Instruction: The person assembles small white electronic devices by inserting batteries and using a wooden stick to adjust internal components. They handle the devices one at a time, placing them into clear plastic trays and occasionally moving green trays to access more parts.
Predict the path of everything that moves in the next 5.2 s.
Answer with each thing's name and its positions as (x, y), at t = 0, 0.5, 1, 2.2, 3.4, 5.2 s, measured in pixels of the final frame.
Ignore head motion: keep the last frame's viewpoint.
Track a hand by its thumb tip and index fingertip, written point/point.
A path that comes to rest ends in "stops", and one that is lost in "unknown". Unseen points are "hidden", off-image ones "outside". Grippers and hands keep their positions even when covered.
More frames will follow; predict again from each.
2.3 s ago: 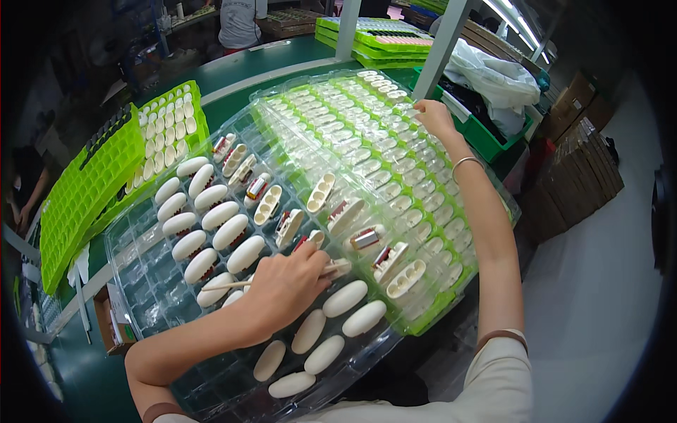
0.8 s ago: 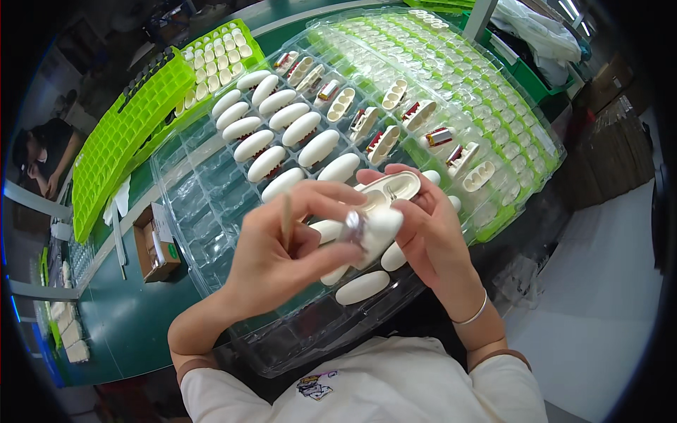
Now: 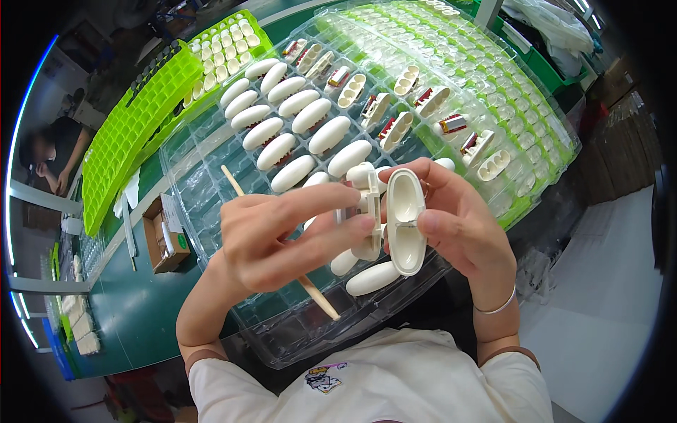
wooden stick: (280, 243) (283, 243) (290, 249) (280, 223) (284, 225) (144, 266)
white oval case lid: (406, 221) (399, 221) (409, 209) (394, 215) stops
white case insert with battery: (363, 211) (368, 218) (378, 214) (367, 216) (364, 215) (374, 220)
left hand: (340, 221)/(360, 222) (347, 244)/(363, 236) (355, 254)/(362, 180) (354, 247)/(363, 184) (352, 255)/(358, 183) (169, 238)/(165, 236)
right hand: (415, 215)/(386, 173) (393, 227)/(386, 182) (392, 225)/(394, 172) (385, 228)/(383, 180) (379, 227)/(383, 184) (394, 189)/(373, 175)

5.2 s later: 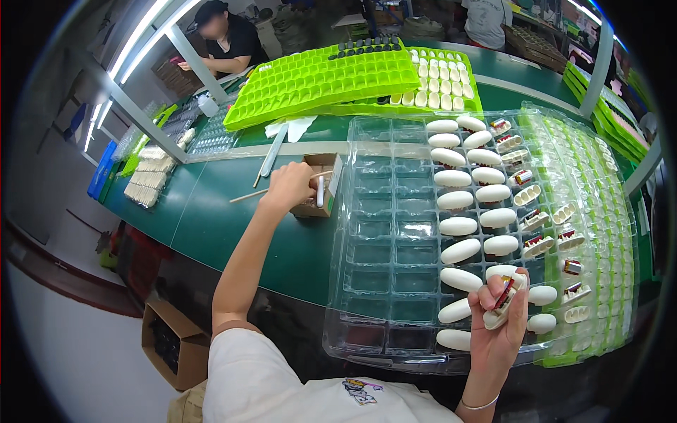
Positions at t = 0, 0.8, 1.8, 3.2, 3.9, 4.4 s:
wooden stick: (270, 190) (384, 277) (446, 311) (477, 323) (482, 321) (482, 311)
white oval case lid: (512, 301) (491, 287) (505, 295) (534, 314) (523, 309) (519, 306)
white case insert with battery: (500, 299) (487, 281) (498, 287) (533, 299) (520, 297) (517, 291)
left hand: (310, 188)/(307, 184) (419, 277)/(438, 269) (476, 314)/(494, 298) (463, 324)/(479, 315) (476, 328)/(484, 312) (478, 318)/(476, 313)
right hand: (528, 288)/(519, 269) (514, 268)/(503, 255) (527, 278)/(516, 259) (562, 318)/(562, 289) (549, 307)/(547, 280) (551, 307)/(544, 276)

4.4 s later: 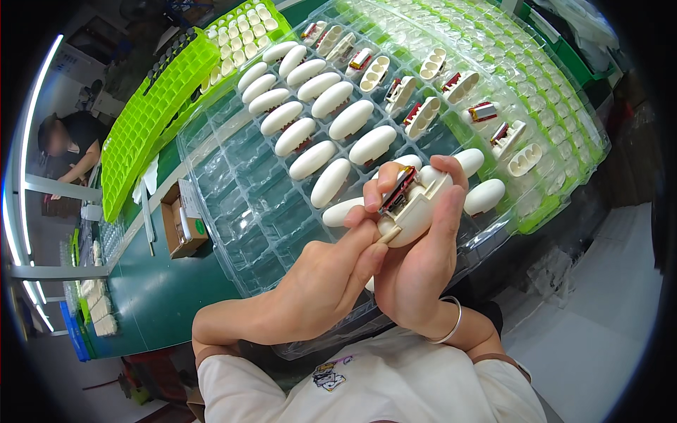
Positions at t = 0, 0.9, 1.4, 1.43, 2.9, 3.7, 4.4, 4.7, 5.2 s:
wooden stick: (381, 241) (316, 203) (322, 198) (322, 198) (394, 228) (316, 180) (295, 203) (294, 201) (276, 167)
white oval case lid: (418, 214) (413, 191) (408, 192) (407, 192) (424, 207) (405, 196) (393, 200) (386, 204) (439, 142)
white case insert with battery: (402, 197) (386, 188) (383, 187) (383, 187) (415, 189) (391, 184) (379, 186) (387, 181) hidden
left hand: (379, 253)/(376, 248) (368, 218)/(354, 201) (372, 205)/(365, 206) (372, 205)/(364, 207) (383, 249)/(374, 240) (363, 207)/(358, 182) (354, 211)/(348, 183) (338, 199)/(339, 162) (322, 173)/(325, 154)
right hand: (469, 187)/(431, 154) (434, 138)/(386, 135) (423, 144)/(379, 140) (423, 144)/(380, 140) (473, 186)/(446, 154) (399, 207)/(407, 162) (381, 214)/(392, 178) (402, 199)/(409, 165) (453, 147)/(436, 128)

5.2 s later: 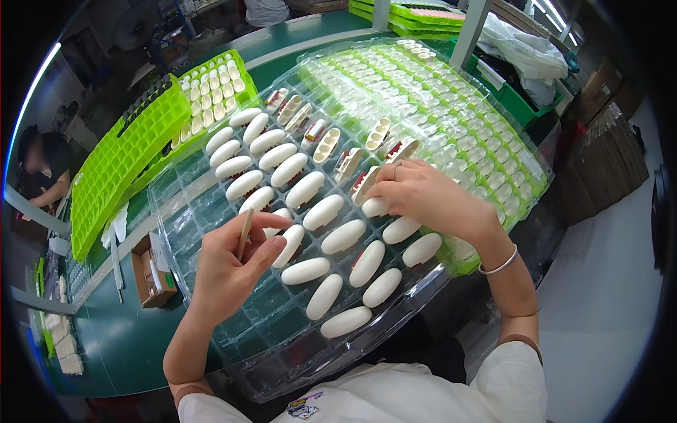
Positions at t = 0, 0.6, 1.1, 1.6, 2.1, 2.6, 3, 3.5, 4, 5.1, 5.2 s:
wooden stick: (244, 237) (285, 169) (163, 244) (167, 279) hidden hidden hidden hidden hidden (314, 121) (316, 118)
white oval case lid: (381, 206) (379, 207) (379, 207) (380, 206) (385, 224) (370, 217) stops
clear plastic tray with square cells: (305, 220) (305, 220) (297, 227) (297, 226) (297, 248) (289, 259) (285, 257) (276, 234) (312, 207) stops
clear plastic tray with oval cells: (423, 132) (423, 132) (417, 132) (414, 133) (414, 133) (414, 133) (414, 133) (435, 116) (472, 91) (458, 144) (458, 144)
left hand: (282, 242)/(284, 226) (311, 180)/(309, 175) (181, 249)/(168, 239) (173, 274)/(163, 273) (166, 280)/(160, 280) (162, 281)/(155, 283) (163, 282)/(156, 282) (157, 282)/(153, 289) (180, 185)/(183, 197) (341, 124)/(329, 133) (343, 121)/(331, 130)
right hand: (393, 209)/(378, 195) (478, 122)/(483, 107) (488, 108)/(487, 99) (402, 203)/(395, 187) (405, 216)/(400, 196) (423, 199)/(408, 165) (494, 128)/(500, 118) (477, 126)/(479, 119) (490, 76)/(489, 75) (514, 121)/(510, 114) (513, 120)/(509, 113)

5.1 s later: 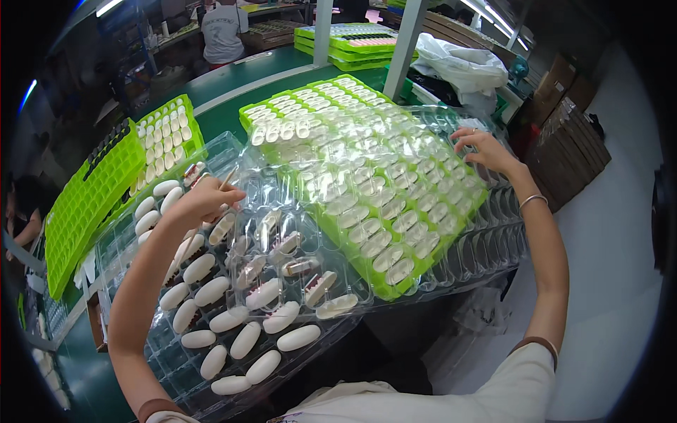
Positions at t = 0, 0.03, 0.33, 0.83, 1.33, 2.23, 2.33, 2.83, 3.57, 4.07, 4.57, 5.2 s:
wooden stick: (220, 190) (221, 188) (257, 214) (287, 239) (235, 236) (210, 280) (214, 276) (210, 264) (215, 270) (200, 339) (199, 335) (179, 314)
white oval case lid: (303, 129) (303, 129) (303, 129) (303, 129) (349, 141) (297, 248) (287, 273) (272, 292) (277, 286) (246, 307) (244, 303) (229, 312)
white case insert with battery: (251, 272) (251, 272) (251, 272) (251, 272) (251, 272) (251, 272) (251, 272) (251, 272) (252, 263) (216, 313) (214, 297) (204, 313)
clear plastic tray with oval cells: (376, 206) (376, 206) (400, 201) (410, 204) stops
left hand: (244, 193)/(238, 200) (246, 190)/(239, 197) (298, 204)/(287, 209) (329, 217)/(319, 228) (277, 213)/(278, 210) (255, 277)/(242, 268) (257, 274)/(244, 263) (233, 262)/(228, 257) (250, 267)/(240, 263) (217, 312)/(227, 293) (225, 323)/(214, 298) (203, 314)/(207, 287)
right hand: (468, 161)/(462, 153) (467, 160)/(461, 152) (477, 117)/(470, 117) (447, 133)/(448, 128) (356, 141)/(363, 128) (366, 207)/(346, 200) (359, 236)/(333, 224) (297, 284)/(295, 261) (305, 281)/(294, 257) (265, 295)/(249, 279) (265, 302)/(263, 269) (238, 322)/(234, 282)

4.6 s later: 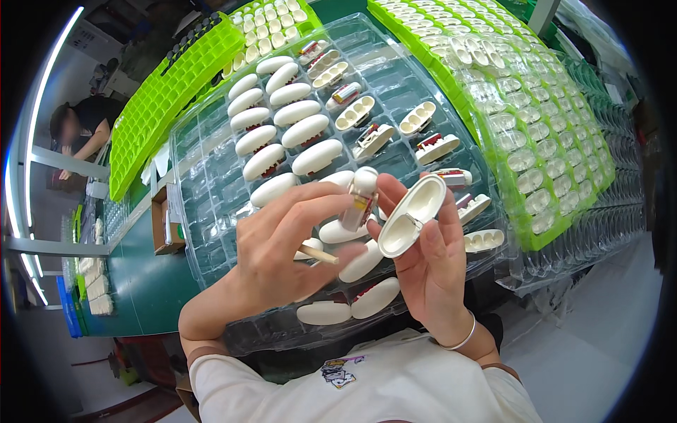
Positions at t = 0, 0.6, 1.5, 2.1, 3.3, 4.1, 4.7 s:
wooden stick: (312, 253) (283, 218) (280, 234) (291, 229) (301, 225) (308, 215) (332, 216)
white oval case lid: (413, 216) (370, 225) (365, 225) (360, 234) (356, 232) (368, 228) (370, 234)
white case insert with battery: (360, 199) (333, 222) (312, 245) (327, 239) (332, 237) (348, 227) (355, 231)
left hand: (352, 237)/(355, 200) (323, 221)/(339, 182) (319, 244)/(333, 211) (326, 234)/(323, 202) (334, 231)/(327, 211) (349, 280)/(345, 198) (363, 270)/(359, 198)
right hand: (431, 218)/(423, 171) (382, 241)/(382, 180) (370, 246)/(381, 175) (352, 255)/(364, 192) (351, 250)/(351, 196) (380, 222)/(367, 184) (411, 198)/(367, 176)

